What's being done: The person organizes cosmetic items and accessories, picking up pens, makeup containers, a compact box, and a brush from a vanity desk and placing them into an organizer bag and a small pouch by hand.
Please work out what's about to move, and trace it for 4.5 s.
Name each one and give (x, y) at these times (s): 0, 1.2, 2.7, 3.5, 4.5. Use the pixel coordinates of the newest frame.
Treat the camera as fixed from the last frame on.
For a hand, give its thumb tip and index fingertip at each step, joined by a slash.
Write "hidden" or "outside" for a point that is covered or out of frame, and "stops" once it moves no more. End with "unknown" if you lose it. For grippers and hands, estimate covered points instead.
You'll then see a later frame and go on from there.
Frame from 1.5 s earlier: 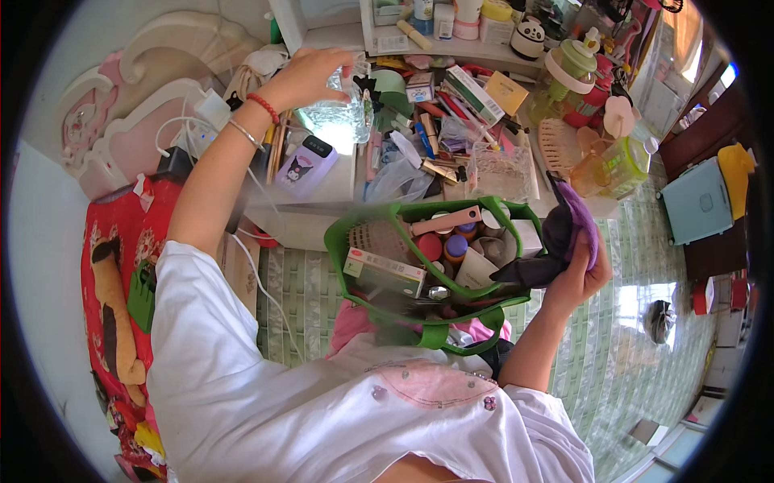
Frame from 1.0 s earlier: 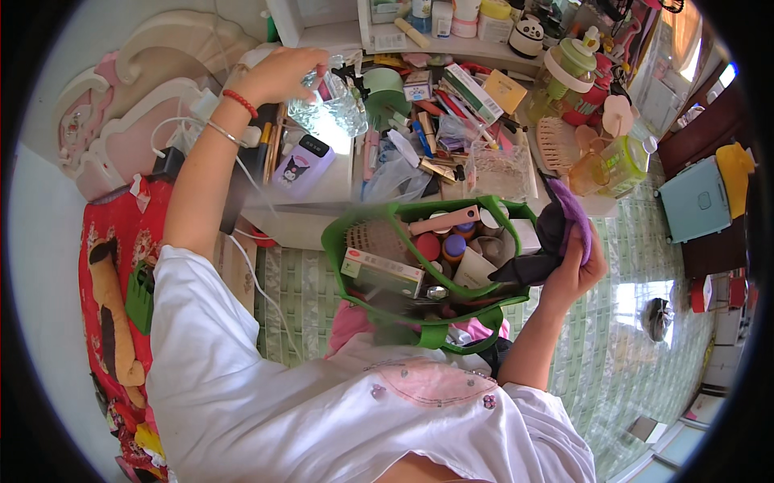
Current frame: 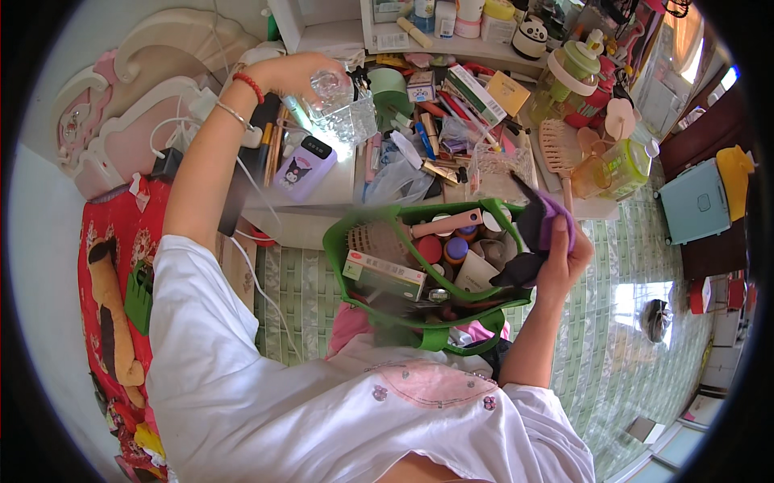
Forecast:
purple and black cloth: (541, 226) (403, 169) (375, 149) (502, 137) (507, 237)
left hand: (317, 103)/(344, 82) (327, 102)/(330, 104) (323, 89)/(320, 73) (320, 97)/(321, 61) (467, 211)/(472, 200)
right hand: (562, 217)/(555, 216) (368, 142)/(357, 97) (361, 141)/(355, 98) (489, 92)/(484, 71) (495, 219)/(494, 209)

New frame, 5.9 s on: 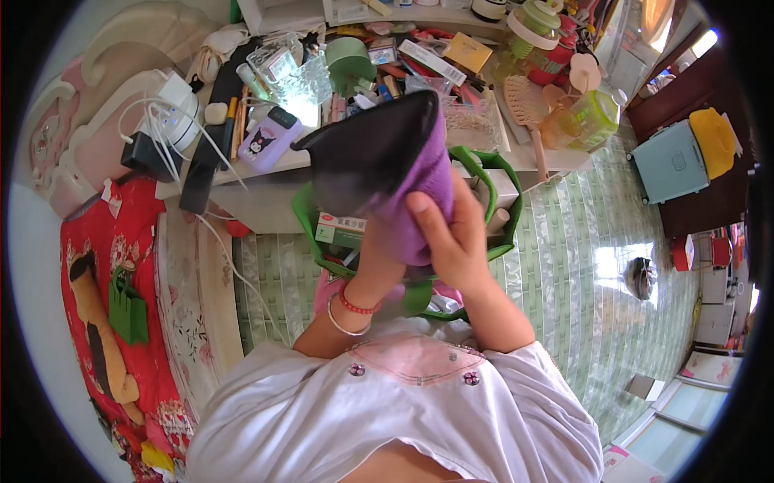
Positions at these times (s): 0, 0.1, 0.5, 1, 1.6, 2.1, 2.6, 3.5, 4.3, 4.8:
purple and black cloth: (393, 163) (460, 159) (424, 198) (471, 174) (596, 190) (584, 191) (582, 197) (587, 210) (522, 170) (458, 178)
slim white makeup brush: hidden hidden hidden (433, 235) (345, 250) (369, 255) (370, 264) (385, 266) stops
red pen: hidden hidden hidden hidden hidden hidden hidden hidden (419, 70) (410, 180)
red pen: hidden hidden hidden hidden hidden hidden hidden hidden (436, 87) (435, 188)
pale green pen: hidden hidden hidden hidden hidden hidden hidden hidden (454, 103) (463, 133)
left hand: (427, 222)/(416, 177) (414, 218)/(409, 188) (395, 171)/(370, 144) (414, 238)/(418, 223) (342, 260)/(344, 230) (358, 266)/(363, 254) (354, 269)/(361, 259) (400, 78)/(419, 73) (430, 117)/(452, 131) (435, 234)/(443, 234)
right hand: (412, 197)/(417, 163) (478, 174)/(475, 169) (425, 193)/(425, 185) (478, 164)/(483, 153) (635, 197)/(630, 172) (616, 196)/(607, 170) (608, 197)/(600, 174) (612, 212)/(607, 193) (565, 179)/(538, 148) (459, 171)/(449, 152)

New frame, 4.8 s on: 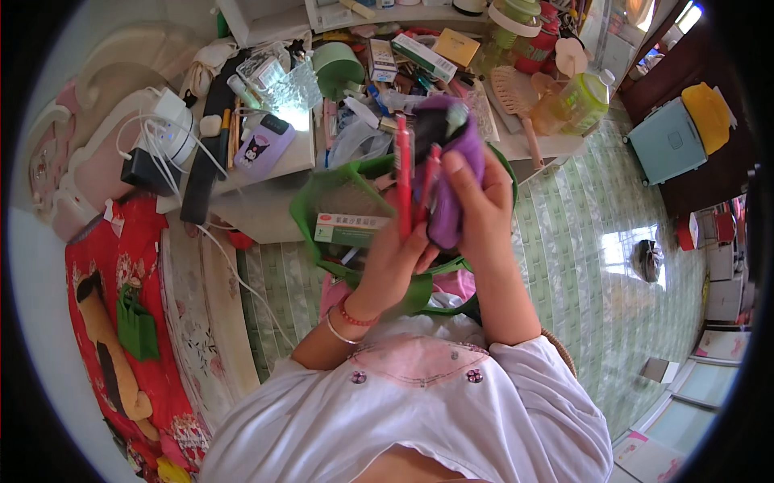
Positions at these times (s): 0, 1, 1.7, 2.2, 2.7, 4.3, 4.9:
purple and black cloth: (451, 169) (454, 202) (526, 172) (474, 193) (438, 203) (466, 200) (474, 179)
red pen: (404, 175) (297, 128) (389, 164) (449, 204) (386, 159) (402, 164) (451, 227)
red pen: (429, 181) (316, 120) (408, 172) (463, 194) (498, 148) (415, 244) (415, 244)
pale green pen: (453, 123) (395, 167) hidden hidden hidden hidden hidden
left hand: (432, 227)/(441, 228) (351, 136)/(362, 127) (401, 208)/(407, 191) (441, 240)/(453, 224) (409, 215)/(414, 217) (387, 213)/(398, 211) (431, 242)/(446, 241)
right hand: (452, 161)/(441, 144) (453, 207)/(446, 191) (550, 154)/(530, 144) (505, 156)/(485, 156) (445, 184)/(431, 177) (458, 188)/(447, 164) (526, 160)/(509, 135)

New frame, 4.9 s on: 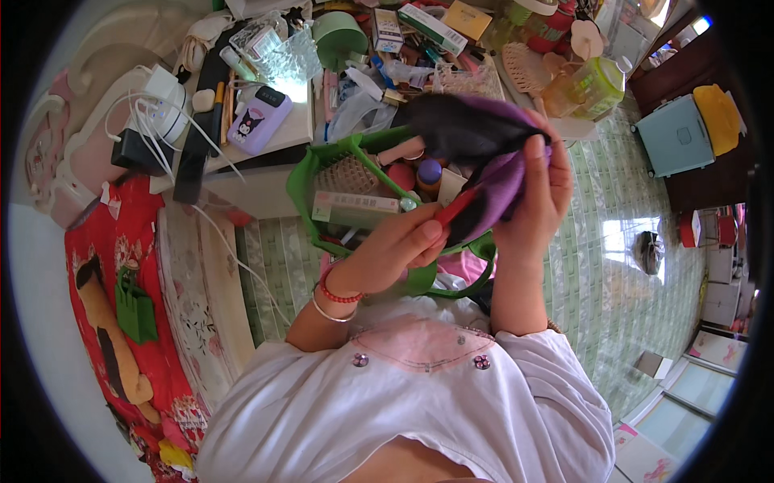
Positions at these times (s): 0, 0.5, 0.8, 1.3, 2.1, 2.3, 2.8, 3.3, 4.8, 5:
purple and black cloth: (484, 157) (407, 185) (488, 170) (485, 208) (480, 200) (493, 196) (504, 181) (506, 182) (499, 181) (499, 179)
clear plastic organizer: (277, 51) (277, 51) (277, 51) (277, 51) (277, 51) (277, 51) (277, 51) (277, 51) (288, 51) (288, 40)
red pen: (457, 206) (435, 154) (516, 113) (236, 142) (336, 205) (346, 211) (254, 61) (256, 43) (279, 67) (280, 48)
left hand: (436, 222)/(451, 221) (415, 218)/(429, 229) (361, 169)/(374, 166) (193, 140)/(214, 108) (340, 212)/(344, 197) (310, 195)/(312, 173) (195, 31)/(184, 18) (245, 34)/(238, 18) (270, 72)/(266, 57) (258, 51)/(251, 35)
right hand: (539, 141)/(522, 114) (432, 204)/(442, 161) (480, 163)/(486, 137) (481, 200)/(485, 181) (475, 193)/(473, 172) (489, 185)/(490, 165) (506, 168)/(510, 155) stops

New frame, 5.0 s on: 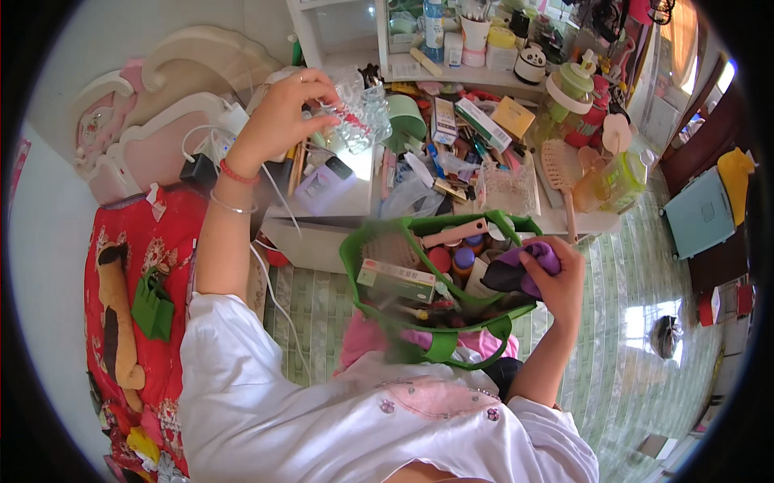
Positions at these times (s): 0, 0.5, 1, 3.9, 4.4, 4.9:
purple and black cloth: (522, 267) (539, 272) (543, 253) hidden (708, 309) (645, 327)
clear plastic organizer: (358, 115) (341, 59) (337, 57) (328, 42) stops
red pen: (347, 117) (326, 58) hidden (316, 46) stops
left hand: (333, 121)/(328, 105) (327, 68)/(328, 59) (321, 61)/(327, 53) unknown
right hand: (527, 258)/(533, 245) (541, 258)/(547, 247) (545, 240)/(551, 230) unknown

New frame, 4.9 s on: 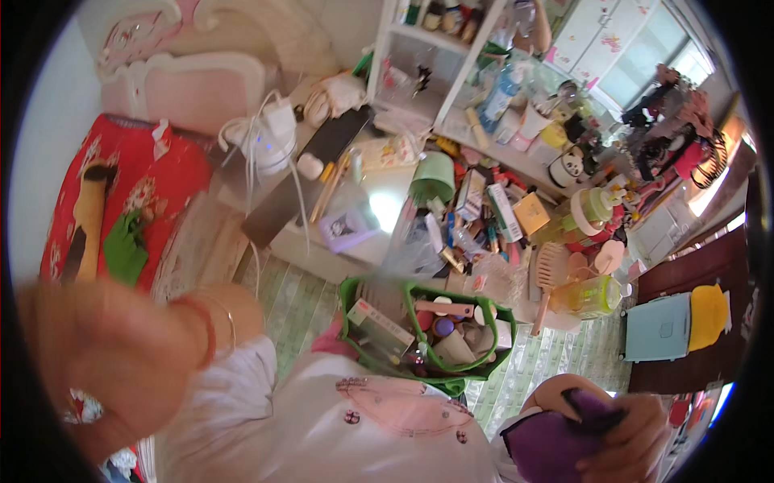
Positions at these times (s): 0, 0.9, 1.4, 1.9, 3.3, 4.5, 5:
purple and black cloth: (559, 441) (548, 390) (505, 333) (500, 394) (456, 319) (513, 376) (512, 373)
clear cosmetic tube: hidden hidden hidden hidden (447, 289) (483, 289) (482, 289)

